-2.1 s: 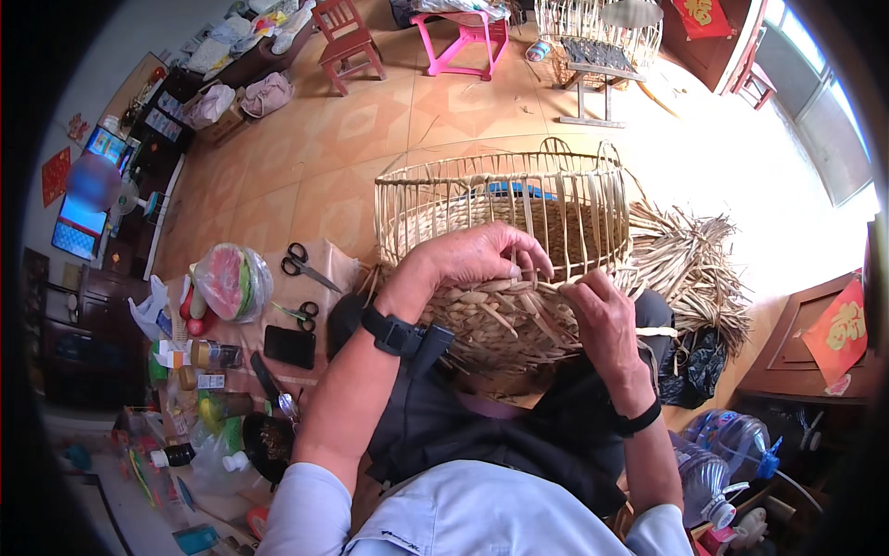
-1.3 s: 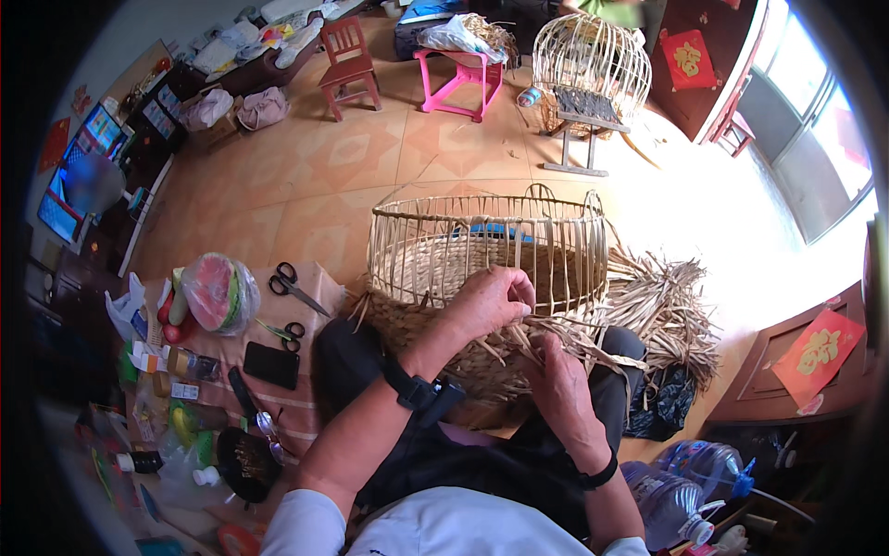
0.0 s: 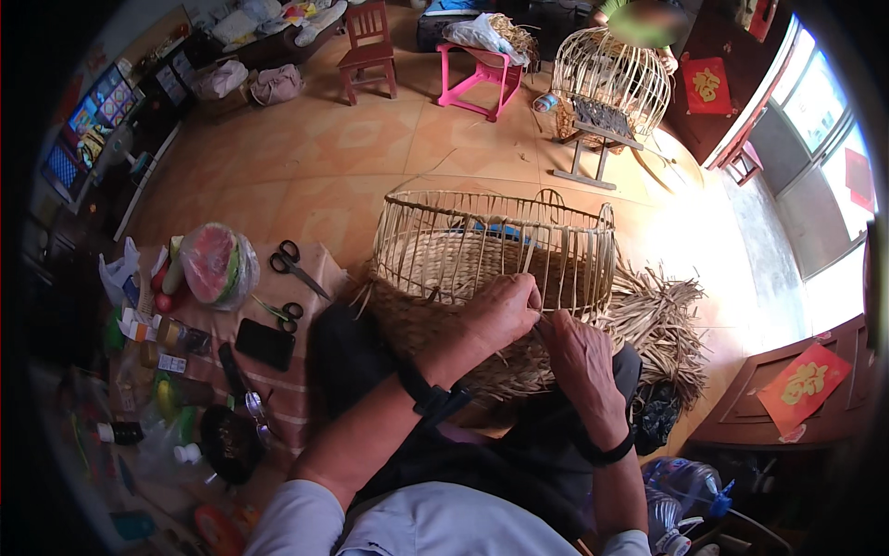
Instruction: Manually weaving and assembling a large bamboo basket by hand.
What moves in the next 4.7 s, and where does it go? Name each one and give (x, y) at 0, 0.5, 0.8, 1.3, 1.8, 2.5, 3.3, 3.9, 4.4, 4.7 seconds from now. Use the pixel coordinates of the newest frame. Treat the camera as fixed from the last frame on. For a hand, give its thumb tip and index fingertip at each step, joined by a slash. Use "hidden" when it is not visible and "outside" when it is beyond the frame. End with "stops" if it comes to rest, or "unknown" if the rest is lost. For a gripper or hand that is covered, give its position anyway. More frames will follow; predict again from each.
large woven basket with bamboo ribs: (493, 289) (486, 289) (478, 277) (484, 270) stops
dried straw weaving strands: (545, 320) (552, 317) (552, 305) (559, 293) (555, 296) (561, 311) (552, 279) (559, 290) (559, 288) (572, 277)
left hand: (536, 315)/(530, 303) (537, 312)/(536, 307) (535, 311)/(540, 308) (541, 292)/(537, 294) (537, 292)/(534, 294) (537, 284)/(535, 283) (543, 285)/(555, 265) (541, 292)/(544, 281) stops
right hand: (543, 326)/(562, 335) (569, 335)/(566, 334) (553, 317)/(560, 319) (563, 312)/(568, 298) (560, 311)/(567, 313) (571, 304)/(574, 303) (567, 297)/(566, 281) (576, 293)/(581, 293) (560, 302)/(574, 290) (600, 262)/(602, 261)

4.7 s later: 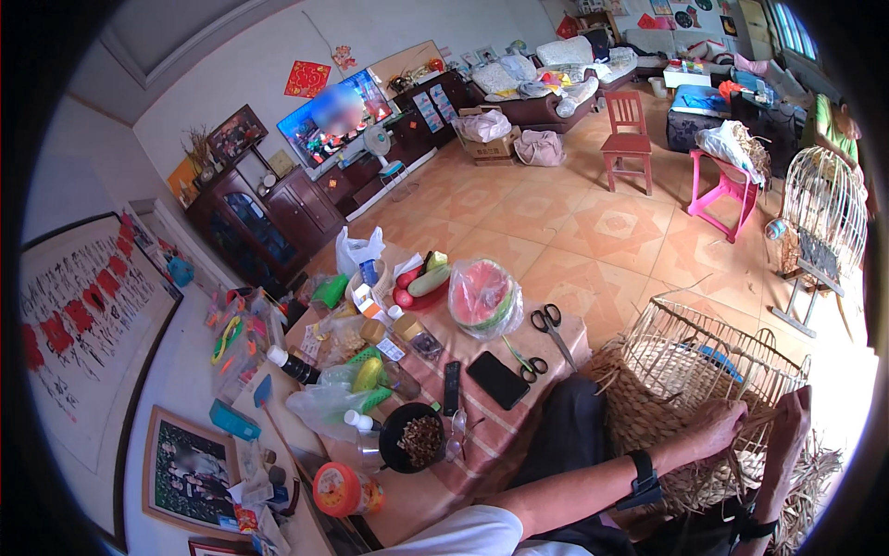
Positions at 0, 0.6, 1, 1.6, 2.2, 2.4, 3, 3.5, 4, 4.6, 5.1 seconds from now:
dried straw weaving strands: (761, 417) (761, 416) (772, 415) (755, 418) (761, 415) (750, 446) (749, 432) (772, 406) (770, 385) (740, 439) (749, 438)
left hand: (736, 423)/(737, 418) (736, 426)/(736, 421) (734, 425)/(736, 420) (730, 425)/(732, 415) (727, 423)/(725, 422) (723, 432)/(720, 429) (719, 449)/(723, 438) (727, 439)/(730, 430) (726, 436)/(732, 428) (732, 441)/(725, 435) (728, 444)/(712, 445)
right hand: (785, 409)/(787, 408) (782, 412)/(774, 424) (783, 411)/(773, 417) (750, 454)/(758, 434) (737, 453)/(743, 430) (738, 453)/(739, 434) (736, 471)/(741, 453) (738, 458)/(743, 456) (738, 449)/(744, 447) (737, 454)/(743, 456) (728, 463)/(730, 471)

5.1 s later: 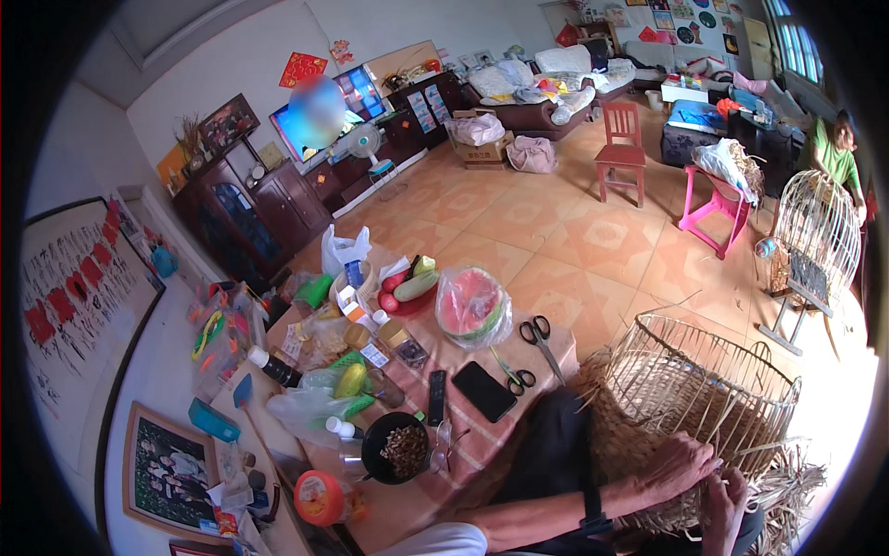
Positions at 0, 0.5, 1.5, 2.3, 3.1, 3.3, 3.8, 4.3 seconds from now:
dried straw weaving strands: (736, 456) (712, 432) (672, 443) (658, 463) (703, 484) (708, 484) (692, 475) (689, 465)
left hand: (715, 461)/(699, 462) (684, 437)/(668, 437) (679, 437)/(677, 428) (675, 441)/(672, 430) (676, 440)/(672, 430) (676, 440)/(674, 430) (655, 407)/(676, 400) (664, 436)/(682, 428)
right hand: (714, 479)/(716, 488) (675, 455)/(686, 457) (673, 460)/(673, 457) (625, 506)/(623, 492) (734, 546)/(736, 538) (757, 531)/(763, 523) (697, 509)/(709, 497) (661, 484)/(676, 477)

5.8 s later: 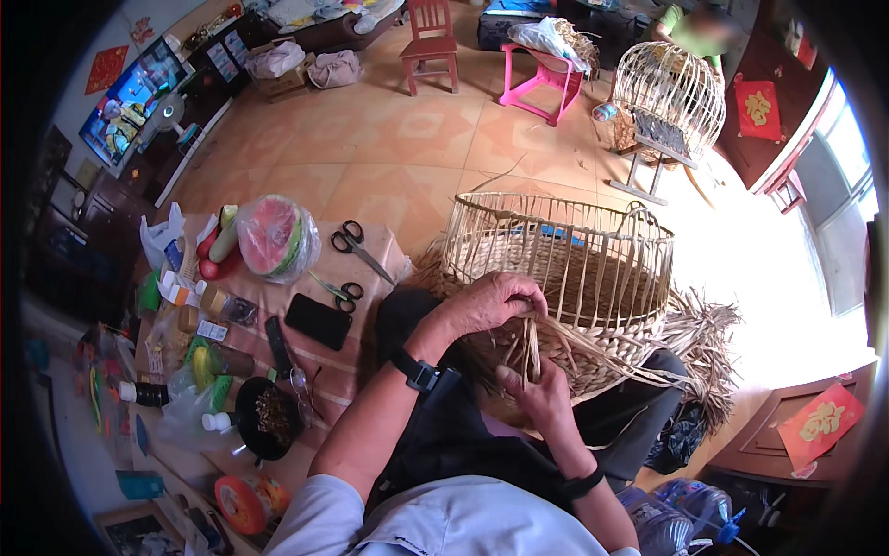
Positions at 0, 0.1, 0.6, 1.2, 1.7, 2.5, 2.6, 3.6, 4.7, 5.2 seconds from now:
dried straw weaving strands: (563, 341) (566, 340) (570, 343) (578, 330) (622, 280) (566, 296) (566, 296) (576, 289) (587, 305) (598, 312)
left hand: (537, 313)/(542, 312) (537, 313)/(542, 312) (522, 316)/(543, 314) (545, 330)/(544, 307) (545, 317)/(535, 303) (554, 326)/(555, 286) (557, 326)/(556, 286) (557, 307)/(554, 301) (546, 303)/(558, 292) (541, 311)/(549, 298)
right hand: (498, 369)/(512, 365) (500, 355)/(502, 366) (567, 355)/(552, 373) (621, 336)/(597, 354) (637, 354)/(631, 335) (579, 279)/(582, 283) (578, 277)/(581, 285) (583, 305)/(593, 294) (590, 328)/(588, 333) (603, 342)/(594, 359)

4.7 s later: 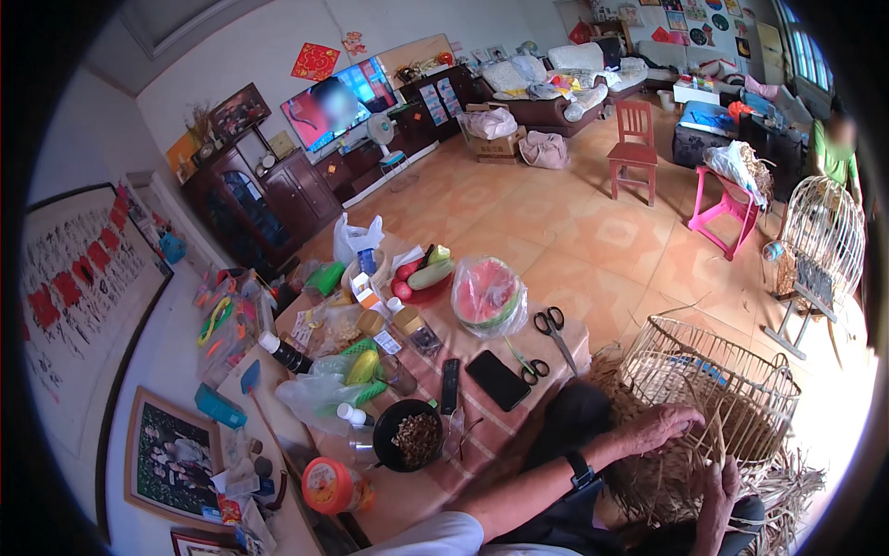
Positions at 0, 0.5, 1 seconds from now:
dried straw weaving strands: (718, 438) (723, 447) (719, 474)
right hand: (713, 458)/(709, 463) (717, 473)/(703, 487) (760, 513)/(747, 508)

